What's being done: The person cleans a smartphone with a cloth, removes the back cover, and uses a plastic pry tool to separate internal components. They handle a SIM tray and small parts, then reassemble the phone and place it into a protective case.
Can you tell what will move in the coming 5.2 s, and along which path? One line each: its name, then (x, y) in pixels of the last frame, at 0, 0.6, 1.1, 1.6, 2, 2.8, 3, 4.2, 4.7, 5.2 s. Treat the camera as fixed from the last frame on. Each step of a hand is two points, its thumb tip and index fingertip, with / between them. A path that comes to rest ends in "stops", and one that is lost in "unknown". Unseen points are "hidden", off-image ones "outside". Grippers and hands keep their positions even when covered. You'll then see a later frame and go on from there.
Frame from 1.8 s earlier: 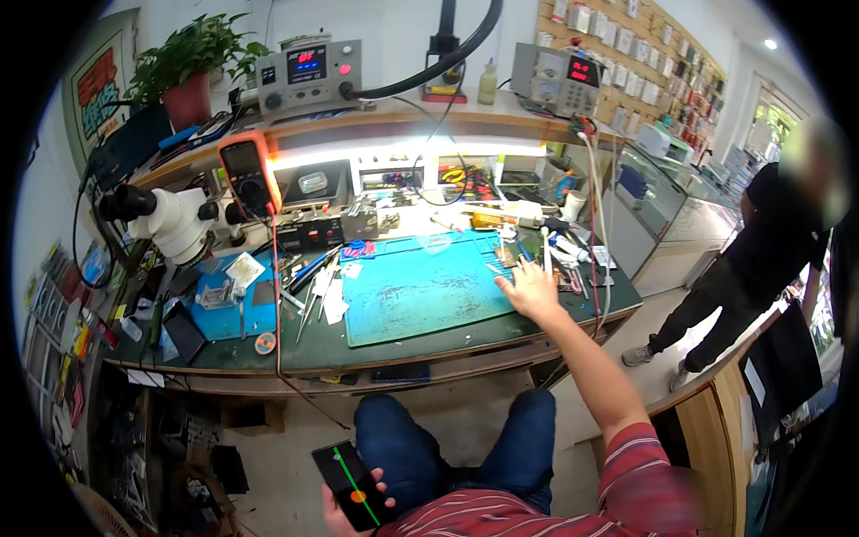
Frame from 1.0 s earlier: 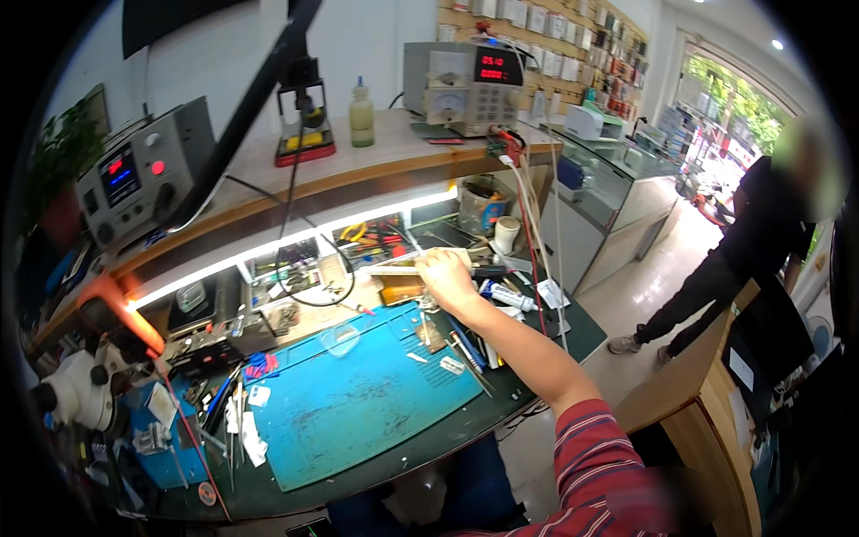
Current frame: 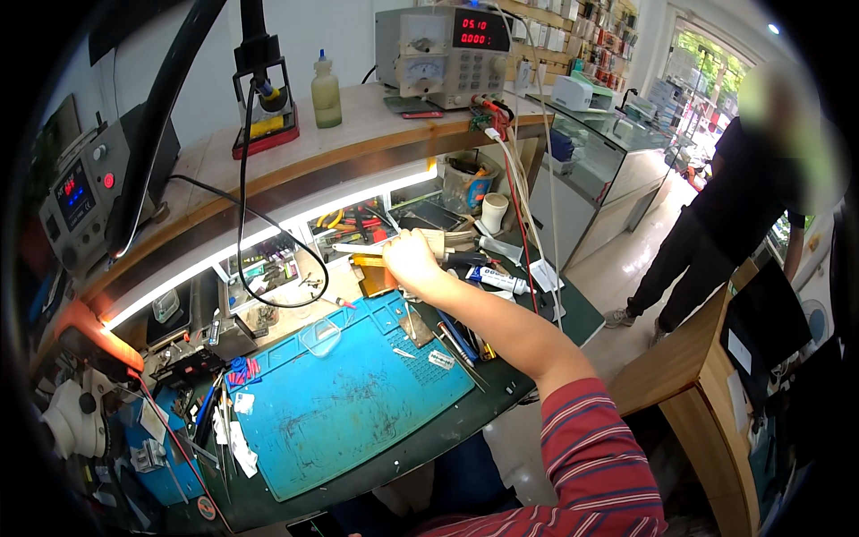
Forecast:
black smartphone: (317, 526) (328, 530) outside outside outside outside outside outside outside outside
small white cleaning brush: (502, 250) (485, 230) (441, 228) (362, 403) (346, 423) (360, 461) (363, 446) (278, 441) (275, 499) (264, 453)
left hand: outside/(330, 529) outside/(345, 528) outside/(352, 527) outside outside outside outside outside outside outside
right hand: (394, 260)/(395, 256) (495, 229)/(497, 229) (463, 240)/(456, 223) (411, 379)/(378, 383) (409, 409)/(364, 407) (416, 456)/(377, 452) (412, 451)/(377, 439) (333, 430)/(308, 428) (320, 475)/(295, 486) (322, 456)/(295, 453)

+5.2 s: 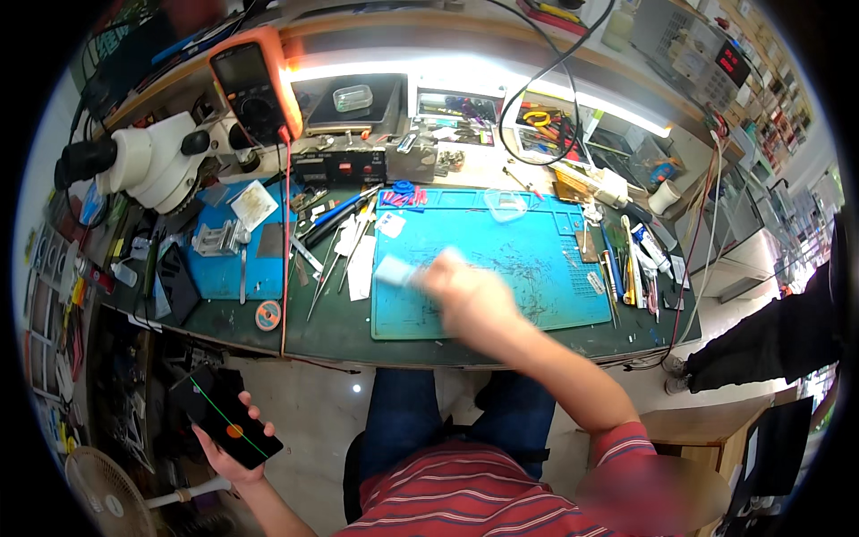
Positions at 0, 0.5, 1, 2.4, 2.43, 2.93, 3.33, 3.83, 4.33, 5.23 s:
black smartphone: (225, 418) (237, 414) (240, 410) (239, 410) (241, 408) (332, 342) (378, 312) (400, 292) (468, 337) (450, 261)
small white cleaning brush: (409, 275) (460, 260) (520, 204) (412, 436) (418, 424) (507, 361) (547, 282) (620, 234) (630, 223) (630, 223)
small clear plastic container: (506, 205) (506, 205) (524, 205) stops
left hand: (196, 426)/(218, 389) (203, 420)/(229, 384) (205, 418)/(234, 382) (205, 418)/(234, 380) (206, 417)/(235, 380) (284, 334)/(333, 304) (332, 295)/(392, 278) (358, 272)/(419, 262) (386, 280)/(453, 322) (392, 223)/(440, 234)
right hand: (445, 313)/(417, 298) (486, 289)/(474, 268) (532, 218)/(530, 204) (476, 363)/(445, 341) (491, 355)/(463, 332) (543, 366)/(528, 346) (560, 330)/(546, 308) (629, 263)/(628, 239) (503, 321)/(494, 309) (576, 294)/(590, 281)

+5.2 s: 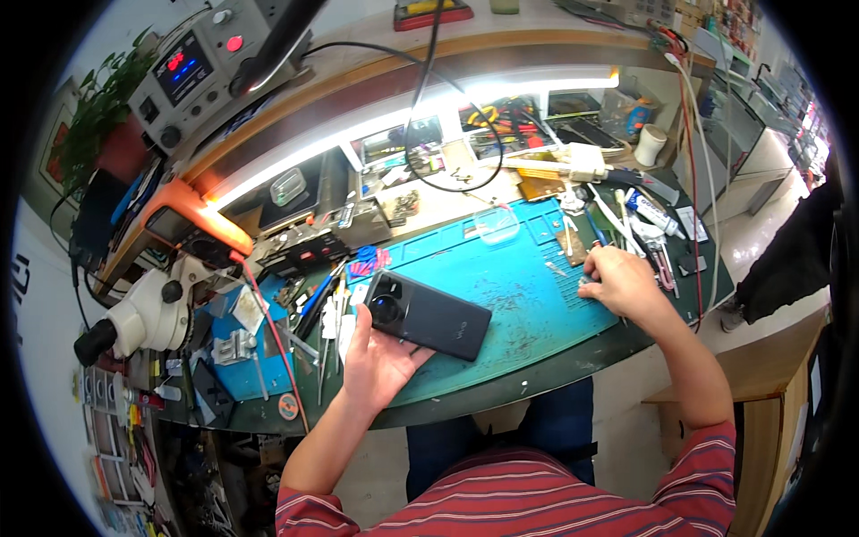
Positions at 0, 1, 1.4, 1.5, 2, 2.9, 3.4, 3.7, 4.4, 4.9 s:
black smartphone: (427, 315) (436, 321) (435, 325) (435, 325) (435, 328) (433, 329) (442, 335) (441, 329) (435, 333) (434, 333)
razor blade: (587, 282) (463, 253) (464, 264) (465, 265) (463, 268) (463, 288) (498, 320) (500, 311) (500, 322) (498, 319)
left hand: (357, 302)/(410, 291) (419, 322)/(427, 310) (418, 331)/(425, 313) (417, 332)/(423, 314) (419, 331)/(426, 315) (438, 344)/(428, 291) (475, 367)/(492, 310) (480, 354)/(492, 301) (476, 356)/(496, 315) unknown
right hand: (580, 294)/(593, 275) (471, 260)/(476, 258) (471, 277)/(478, 273) (471, 277)/(478, 274) (468, 280)/(476, 279) (461, 292)/(460, 302) (584, 272)/(581, 258) (607, 225)/(594, 206) (512, 290)/(506, 287) (508, 291)/(502, 288)

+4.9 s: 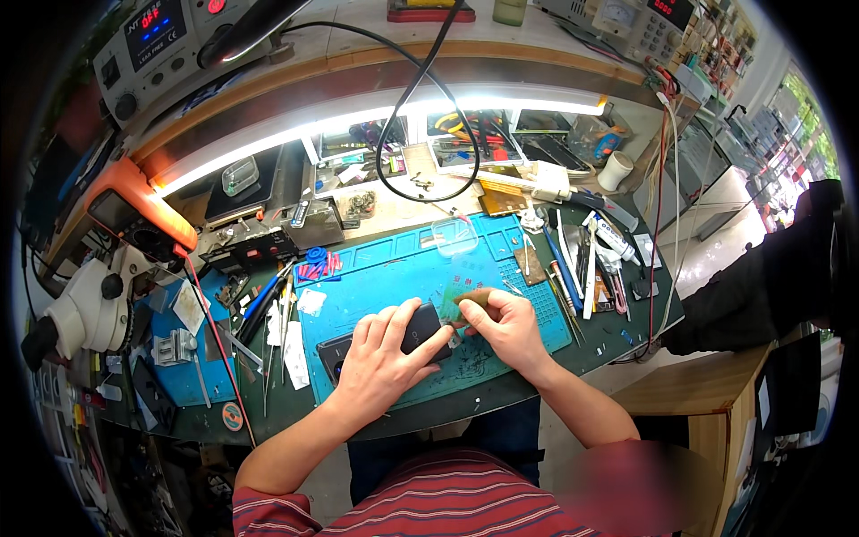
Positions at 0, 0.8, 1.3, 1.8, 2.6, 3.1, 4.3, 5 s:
razor blade: (453, 335) (450, 331) (450, 330) (451, 332) (452, 336) hidden (486, 293) (486, 293)
translucent green plastic pry card: (464, 303) (501, 282) (475, 319) (476, 324) (473, 326) (469, 310) (468, 331) (466, 326)
right hand: (463, 306)/(456, 302) (505, 298)/(487, 277) (463, 312)/(462, 306) (460, 315)/(458, 314) (452, 317)/(455, 320) (454, 334)/(459, 283) (452, 319)/(448, 318) (449, 314)/(448, 317)

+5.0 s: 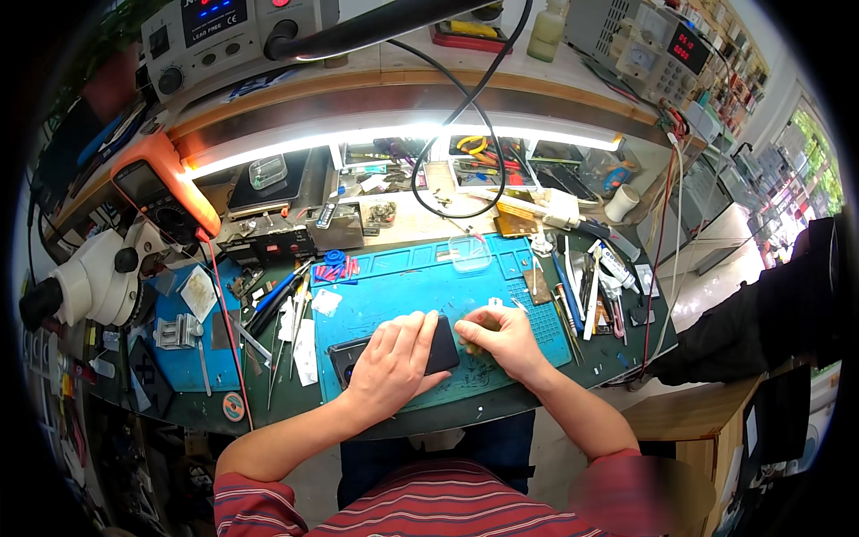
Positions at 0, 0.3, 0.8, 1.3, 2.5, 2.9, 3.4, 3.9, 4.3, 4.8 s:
black smartphone: (395, 352) (395, 354) (398, 355) (402, 360) (364, 333) (377, 344) (394, 357) (405, 368) (410, 348) (414, 347)
translucent green plastic pry card: (474, 338) (480, 329) (486, 309) (473, 301) (456, 328) (450, 327) (457, 319) (459, 303) (472, 301) (471, 297)
left hand: (438, 374)/(433, 314) (439, 375)/(435, 317) (443, 376)/(444, 332) (445, 379)/(434, 352) (346, 302)/(356, 286) (371, 318)/(373, 298) (385, 330)/(395, 305) (381, 326)/(398, 304) (391, 313)/(373, 278) (420, 325)/(396, 267)
right hand: (459, 326)/(456, 329) (460, 321)/(463, 325) (462, 322)/(470, 318) (457, 330)/(463, 320) (430, 345)/(420, 342) (418, 345)/(416, 345) (423, 330)/(416, 329) (428, 310)/(423, 308) (437, 305)/(431, 295) (432, 309)/(431, 291)

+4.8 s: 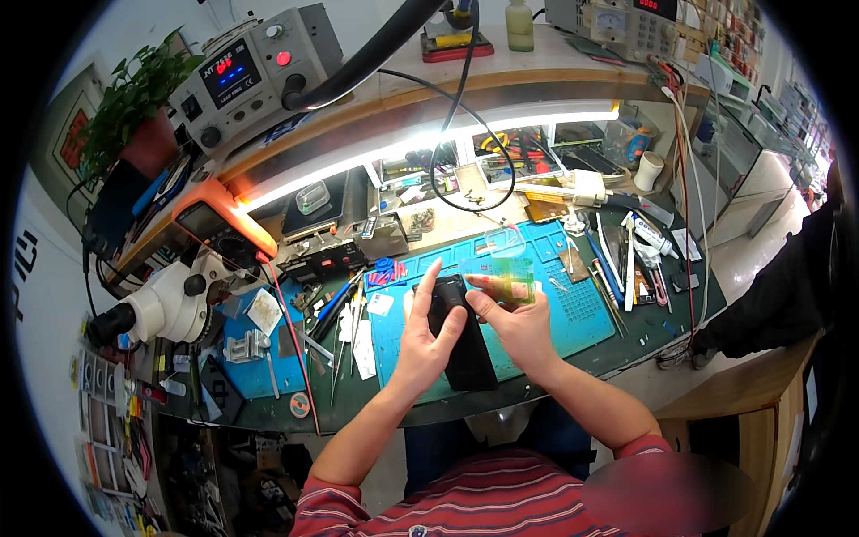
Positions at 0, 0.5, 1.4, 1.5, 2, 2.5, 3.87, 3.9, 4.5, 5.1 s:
black smartphone: (459, 333) (454, 337) (439, 334) (438, 335) (435, 337) (422, 340) (409, 311) (418, 309) (455, 311) (462, 329)
translucent green plastic pry card: (506, 281) (500, 288) (515, 329) (516, 330) (520, 339) (518, 347) (505, 299) (515, 294) (529, 279) (539, 299)
left hand: (462, 311)/(435, 263) (473, 331)/(433, 268) (430, 313)/(400, 279) (429, 315)/(399, 281) (424, 314)/(394, 283) (398, 317)/(384, 303) (346, 333)/(367, 300) (347, 334)/(372, 302) (454, 351)/(426, 292) (460, 358)/(444, 301)
right hand: (470, 296)/(469, 280) (461, 300)/(457, 283) (490, 354)/(485, 345) (492, 354)/(486, 345) (497, 364)/(490, 354) (487, 356)/(487, 343) (478, 315)/(478, 300) (487, 307)/(488, 291) (503, 302)/(503, 290) (526, 310)/(523, 296)

